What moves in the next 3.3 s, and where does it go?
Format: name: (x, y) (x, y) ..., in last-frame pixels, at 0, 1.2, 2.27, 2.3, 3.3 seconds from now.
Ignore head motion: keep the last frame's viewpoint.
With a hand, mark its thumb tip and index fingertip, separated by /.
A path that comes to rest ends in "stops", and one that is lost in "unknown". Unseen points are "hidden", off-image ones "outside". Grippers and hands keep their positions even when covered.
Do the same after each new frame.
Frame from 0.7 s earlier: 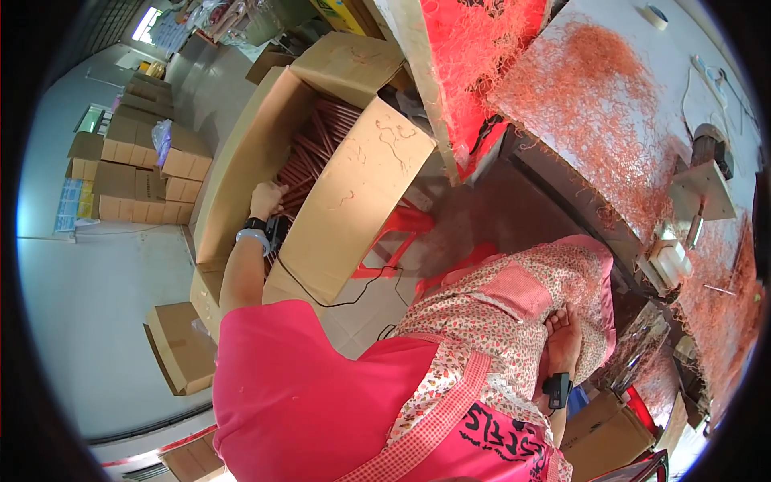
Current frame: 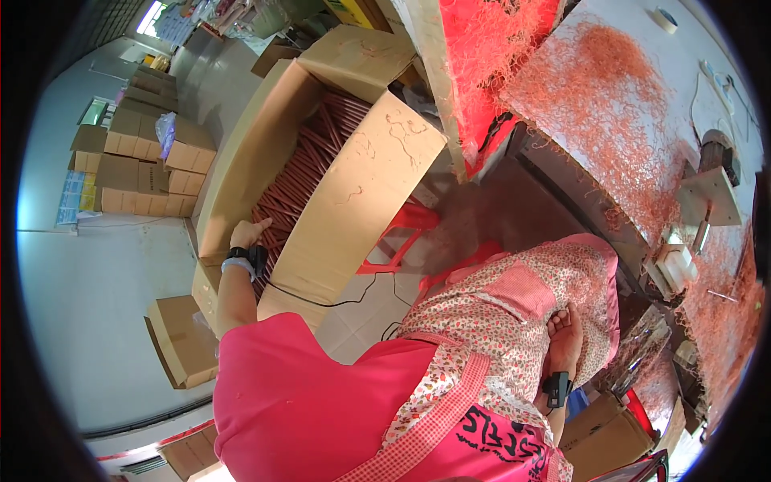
bunch of dark red sticks: (277, 217) (304, 172) (302, 169) (302, 169) (280, 199)
left hand: (264, 218)/(257, 233) (304, 173)/(290, 171) (329, 198)/(333, 193) (327, 200)/(331, 194) (259, 183)/(258, 195)
right hand: (576, 311)/(570, 303) (572, 313)/(566, 304) (572, 314)/(567, 305) (571, 314)/(567, 304) (559, 322)/(557, 313)

